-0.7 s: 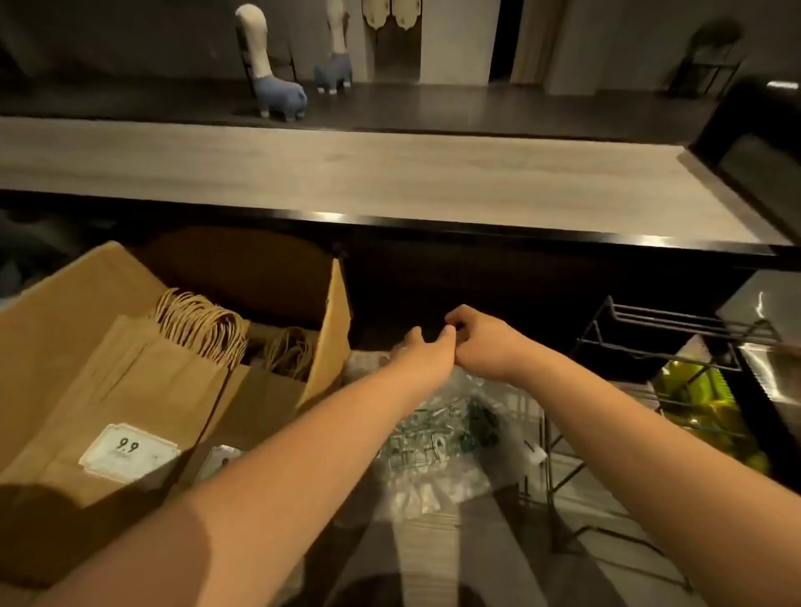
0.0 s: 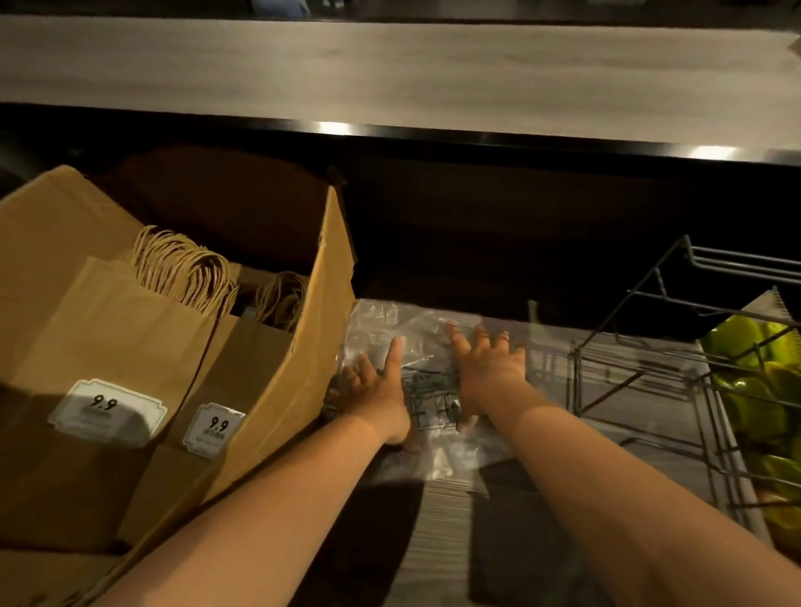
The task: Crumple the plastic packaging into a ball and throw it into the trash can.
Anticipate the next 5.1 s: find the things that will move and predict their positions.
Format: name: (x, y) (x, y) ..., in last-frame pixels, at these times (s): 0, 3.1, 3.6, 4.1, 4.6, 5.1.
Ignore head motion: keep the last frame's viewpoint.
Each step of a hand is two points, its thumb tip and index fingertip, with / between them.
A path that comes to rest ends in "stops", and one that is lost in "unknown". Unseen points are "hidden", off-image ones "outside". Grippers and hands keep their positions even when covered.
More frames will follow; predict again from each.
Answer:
clear plastic packaging with green print: (429, 394) hidden outside outside outside outside
left hand: (412, 444)/(394, 336) outside outside outside outside outside
right hand: (461, 422)/(457, 317) outside outside outside outside/(178, 590) outside/(199, 584)

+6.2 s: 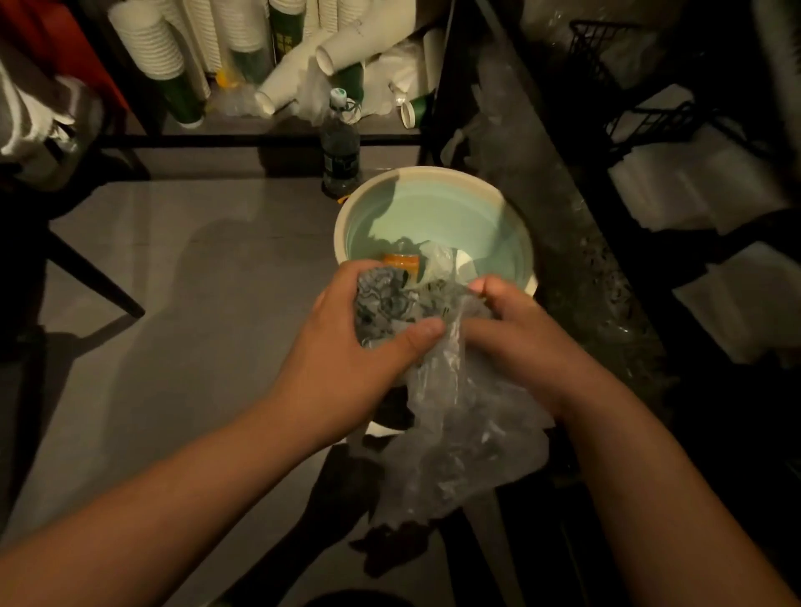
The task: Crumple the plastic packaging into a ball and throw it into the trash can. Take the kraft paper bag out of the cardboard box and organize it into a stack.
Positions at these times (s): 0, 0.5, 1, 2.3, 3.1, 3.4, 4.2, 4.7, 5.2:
clear plastic packaging with green print: (388, 307) (419, 264) (477, 153) (509, 230) (509, 230) hidden hidden hidden hidden
clear plastic wrapper with green print: (457, 413) (463, 321) (489, 218) (515, 209) (515, 209) hidden hidden hidden hidden
left hand: (443, 322)/(411, 277) (477, 327)/(446, 245) (468, 149)/(448, 99) unknown
right hand: (435, 335)/(439, 320) (440, 284)/(449, 218) (464, 189)/(510, 144) unknown

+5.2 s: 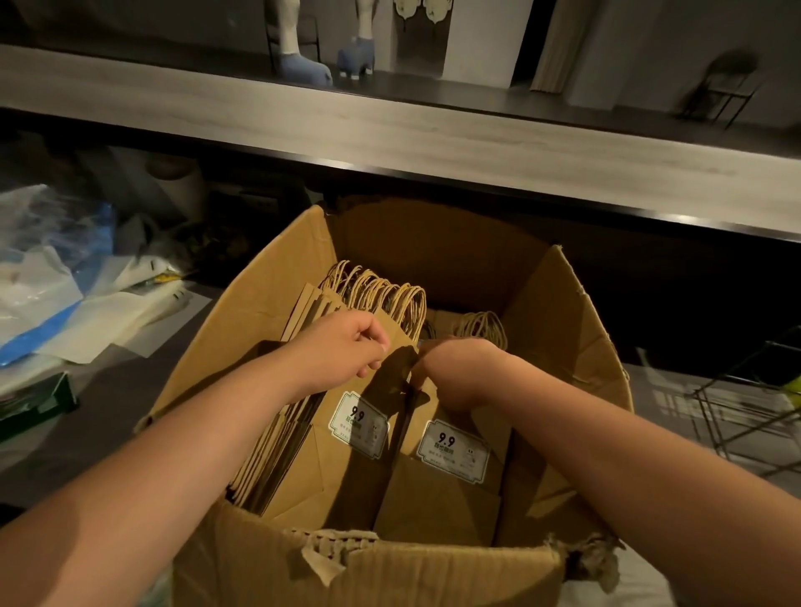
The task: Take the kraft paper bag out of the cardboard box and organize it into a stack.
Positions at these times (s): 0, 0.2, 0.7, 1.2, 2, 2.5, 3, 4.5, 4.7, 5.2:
stack of kraft paper bags: (451, 453) (451, 453) (456, 451) (464, 452) (419, 417) (360, 322) (359, 327) (355, 334) (359, 337) (385, 370)
left hand: (387, 345)/(393, 349) (391, 352)/(401, 356) (419, 414)/(410, 399) (434, 416)/(425, 395) (438, 390)/(438, 374) (364, 298)/(366, 273) (364, 301)/(366, 277) (365, 307)/(366, 287) (367, 311)/(371, 289) (389, 318)/(392, 302)
right hand: (441, 385)/(407, 375) (442, 376)/(413, 373) (447, 370)/(421, 368) (446, 391)/(436, 376) (436, 336)/(434, 323) (464, 353)/(456, 327) (445, 396)/(411, 376) (441, 385)/(421, 376) (448, 385)/(434, 380) (436, 329)/(417, 322)

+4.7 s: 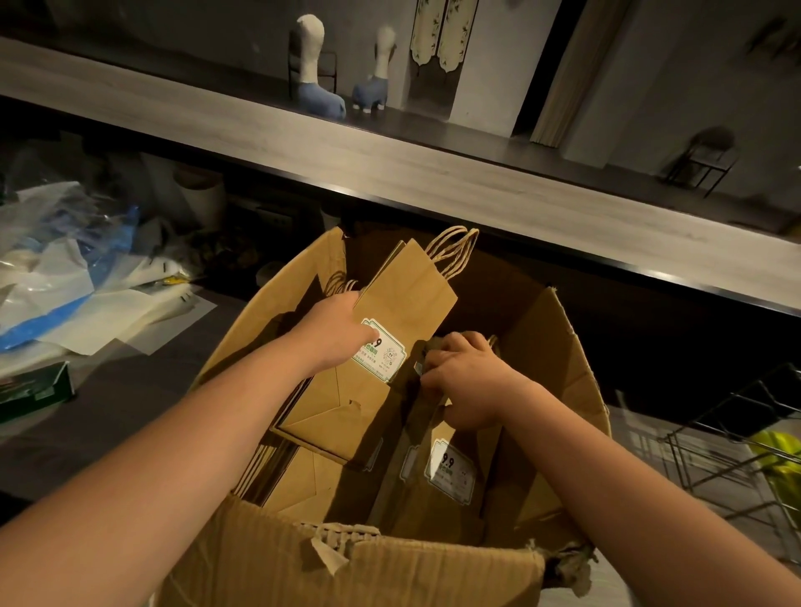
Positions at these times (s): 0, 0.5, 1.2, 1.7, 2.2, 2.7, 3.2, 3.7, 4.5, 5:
stack of kraft paper bags: (369, 350) (389, 383) (447, 320) (456, 382) (464, 381) (469, 329) outside (717, 525) (634, 475) (620, 439)
left hand: (374, 329)/(379, 310) (394, 337)/(397, 323) (416, 325)/(419, 310) (435, 393)/(433, 376) (431, 388)/(434, 381) (436, 313)/(439, 295) (706, 314)/(736, 287) (655, 515)/(674, 495) (604, 476)/(590, 461) (593, 448)/(596, 459)
right hand: (442, 406)/(428, 400) (436, 351)/(419, 343) (451, 299)/(466, 275) (475, 365)/(457, 338) (466, 376)/(450, 351) (483, 312)/(487, 287) (799, 344)/outside (703, 527)/(710, 498) (641, 481)/(648, 467) (611, 508)/(640, 460)

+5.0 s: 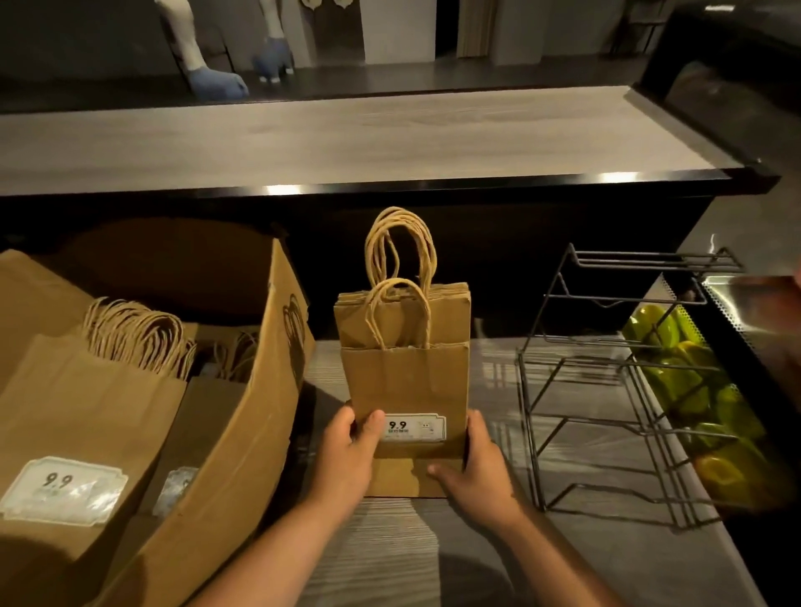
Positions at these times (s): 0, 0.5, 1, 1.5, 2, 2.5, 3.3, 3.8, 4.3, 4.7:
stack of kraft paper bags: (407, 390) (395, 380) (411, 397) (389, 391) (389, 388) (440, 407) (456, 401) (425, 393) stops
left hand: (381, 409)/(385, 421) (369, 412)/(380, 418) (385, 455)/(381, 437) (394, 452)/(387, 439) (382, 449)/(374, 427) (416, 423)/(399, 418) (432, 427)/(420, 419) (419, 340)/(420, 325) (127, 232)/(157, 238) (32, 398)/(55, 397)
right hand: (424, 467)/(440, 406) (426, 463)/(435, 416) (434, 438)/(439, 436) (425, 459)/(441, 421) (425, 475)/(435, 431) (445, 460)/(473, 388) (447, 436)/(502, 403) (425, 356)/(443, 314) (130, 260)/(171, 222) (105, 363)/(135, 351)

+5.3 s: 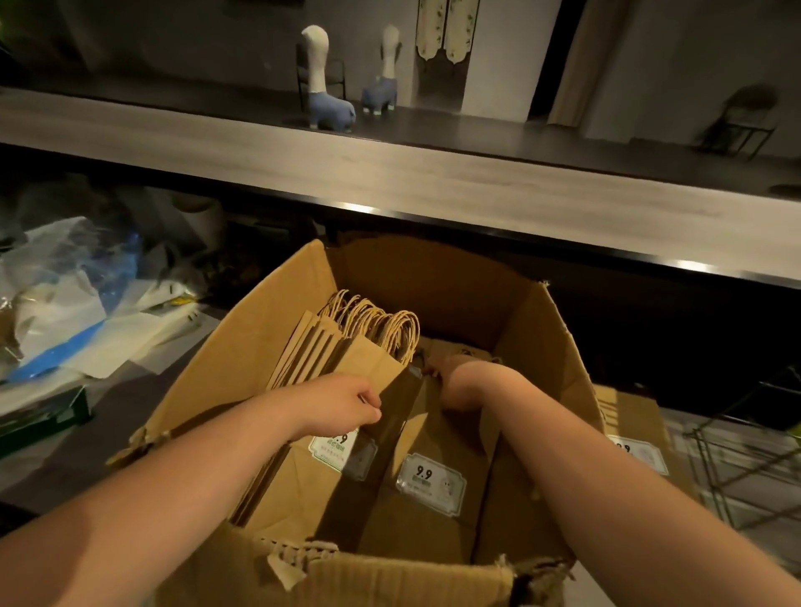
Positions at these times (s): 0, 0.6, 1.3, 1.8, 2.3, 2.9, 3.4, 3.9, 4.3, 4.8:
small bunch of kraft paper bags: (429, 482) (433, 475) (423, 434) (413, 341) (364, 374) (349, 393) (342, 389) (389, 389) (408, 394) (394, 334)
left hand: (380, 410)/(385, 403) (400, 427)/(397, 390) (421, 409)/(424, 412) (397, 325)/(399, 308) (372, 349)/(375, 348) (359, 362)/(355, 367) (346, 355)/(345, 355) (368, 331)/(375, 334) (423, 341)/(425, 334) (383, 308)/(385, 282)
right hand: (446, 399)/(425, 367) (449, 392)/(437, 372) (440, 334)/(433, 319) (429, 329)/(428, 314) (459, 387)/(462, 374) (463, 397)/(462, 387) (492, 365)/(480, 348) (459, 315)/(437, 287) (453, 307)/(436, 280) (444, 284)/(481, 242)

